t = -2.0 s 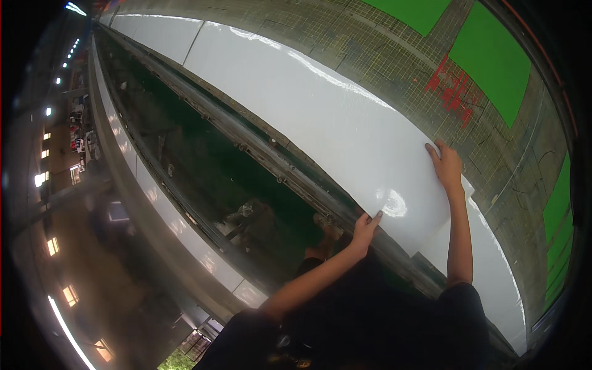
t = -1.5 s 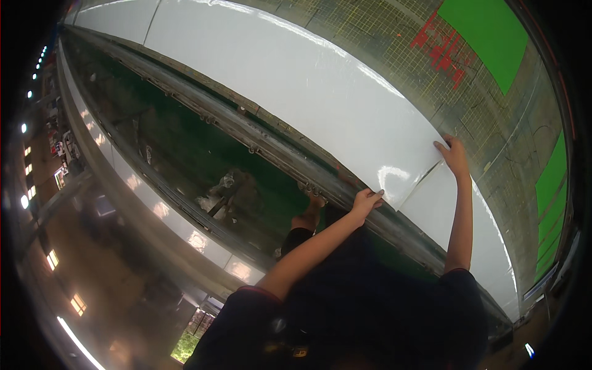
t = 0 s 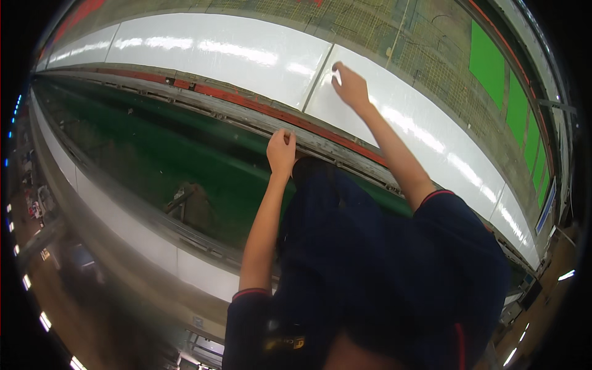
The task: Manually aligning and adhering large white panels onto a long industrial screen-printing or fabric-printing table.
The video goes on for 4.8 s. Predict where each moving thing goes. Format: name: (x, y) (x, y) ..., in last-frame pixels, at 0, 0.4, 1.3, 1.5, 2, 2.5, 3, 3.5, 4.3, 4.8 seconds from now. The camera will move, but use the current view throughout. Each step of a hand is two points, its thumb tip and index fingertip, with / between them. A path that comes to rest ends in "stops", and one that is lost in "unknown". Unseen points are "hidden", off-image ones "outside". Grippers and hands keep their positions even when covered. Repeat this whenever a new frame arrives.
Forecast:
large glossy white panel: (213, 51) (213, 51) (227, 45) (226, 43) (229, 41) (240, 44) (237, 43) (234, 37) stops
left hand: (294, 131)/(288, 139) (325, 182)/(324, 190) (291, 110)/(285, 115) (292, 108)/(293, 113) (291, 108)/(297, 109) (298, 104)/(305, 108) (303, 108)/(306, 117) (311, 119)/(299, 124) (374, 157)/(371, 145) (386, 201)/(386, 193)
right hand: (336, 76)/(337, 67) (358, 150)/(355, 144) (321, 47)/(327, 44) (321, 47)/(328, 49) (328, 43)/(330, 46) (330, 42)/(332, 44) (331, 45)/(334, 45) (346, 54)/(348, 49) (399, 146)/(399, 133) (453, 179)/(456, 173)

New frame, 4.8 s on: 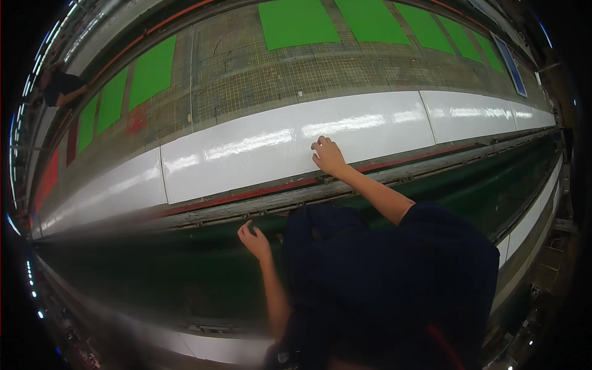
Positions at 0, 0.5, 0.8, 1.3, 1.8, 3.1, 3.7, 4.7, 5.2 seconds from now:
large glossy white panel: (296, 141) (296, 141) (296, 141) (296, 141) (296, 141) (353, 132) (346, 136) (356, 132) (356, 132)
left hand: (255, 228)/(251, 222) (322, 267)/(319, 264) (335, 247)/(332, 243) (400, 158)/(392, 159) (403, 157)/(399, 162) (442, 136)/(442, 138) (422, 143)/(425, 148) (424, 150)/(424, 159) (443, 173)/(441, 177)
right hand: (316, 156)/(315, 149) (360, 190)/(357, 185) (381, 164)/(379, 161) (410, 105)/(408, 97) (407, 99)/(407, 93) (431, 84)/(436, 87) (413, 98)/(416, 101) (414, 122)/(415, 115) (445, 156)/(445, 151)

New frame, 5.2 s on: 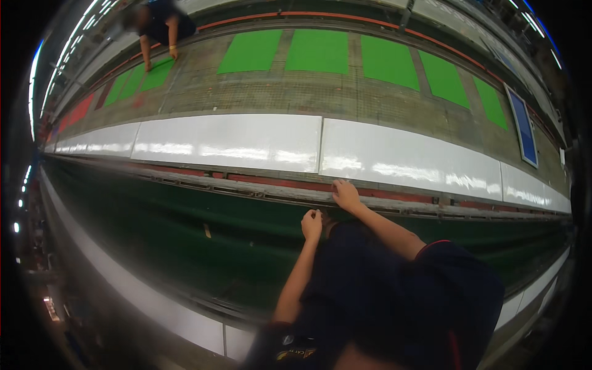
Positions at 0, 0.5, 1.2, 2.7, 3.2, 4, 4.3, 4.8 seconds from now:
large glossy white panel: (222, 142) (222, 142) (222, 142) (255, 136) (259, 129) (270, 118) (288, 122) (288, 122)
large glossy white panel: (416, 162) (416, 162) (416, 162) (416, 162) (416, 162) (416, 162) (416, 162) (404, 169)
left hand: (318, 210)/(320, 215) (351, 209)/(353, 210) (310, 181)/(302, 187) (313, 175)/(318, 177) (314, 176)/(319, 178) (312, 179)/(319, 183) (323, 182)/(318, 189) (324, 183)/(317, 192)
right hand: (334, 193)/(334, 187) (379, 203)/(379, 199) (333, 137)/(331, 133) (318, 121)/(321, 121) (319, 121)/(322, 121) (317, 121)/(320, 120) (330, 122)/(331, 122) (330, 124)/(332, 122)

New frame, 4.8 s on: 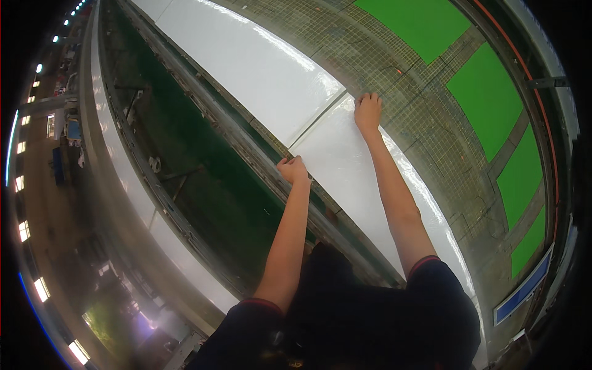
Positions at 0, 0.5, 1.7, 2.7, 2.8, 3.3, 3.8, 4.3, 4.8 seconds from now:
large glossy white panel: (393, 213) (386, 210) (382, 202) (382, 205) (380, 205) (382, 210) (387, 206) (387, 208) (408, 215)
left hand: (300, 156)/(287, 159) (303, 156)/(296, 159) (305, 160)/(305, 167) (301, 156)/(301, 163) (301, 157)/(300, 163) (301, 156)/(301, 163) (300, 155)/(300, 163) (300, 154)/(295, 167) (290, 204)/(283, 215)
right hand: (359, 101)/(363, 100) (357, 105)/(364, 103) (358, 103)/(363, 102) (357, 102)/(363, 103) (356, 102)/(362, 103) (357, 101)/(363, 101) (357, 101)/(363, 101) (359, 100)/(368, 96) (299, 197)/(293, 183)

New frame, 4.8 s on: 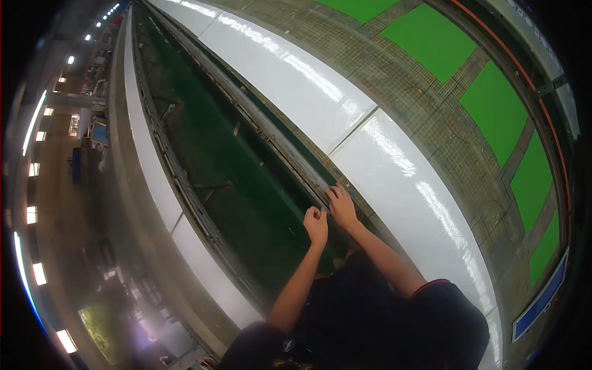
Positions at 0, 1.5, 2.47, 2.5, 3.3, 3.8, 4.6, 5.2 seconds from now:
left hand: (325, 208)/(318, 218) (351, 328)/(349, 330) (375, 327)/(372, 325) (375, 327)/(372, 325) (379, 326)/(378, 324) (381, 331)/(382, 329) (398, 364)/(398, 362) (425, 363)/(425, 361)
right hand: (334, 202)/(329, 188) (450, 264)/(448, 262) (447, 270)/(449, 266) (447, 270)/(449, 265) (453, 269)/(453, 265) (452, 312)/(454, 306) (471, 324)/(472, 321) (492, 300)/(495, 298)

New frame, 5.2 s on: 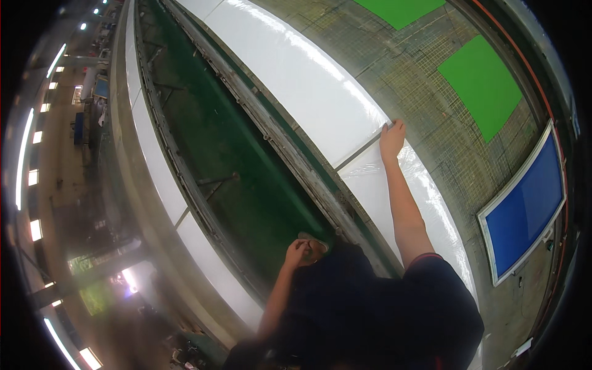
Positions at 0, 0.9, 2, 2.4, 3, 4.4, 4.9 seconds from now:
left hand: (305, 243)/(308, 241) (301, 255)/(304, 253) (300, 224)/(299, 221) (300, 236)/(301, 233) (282, 260)/(283, 258) (435, 330)/(434, 328) (434, 329)/(432, 328)
right hand: (386, 124)/(393, 123) (390, 123)/(396, 117) (398, 258)/(399, 258) (351, 295)/(353, 295) (314, 324)/(316, 324) (430, 353)/(432, 351) (469, 326)/(472, 322)

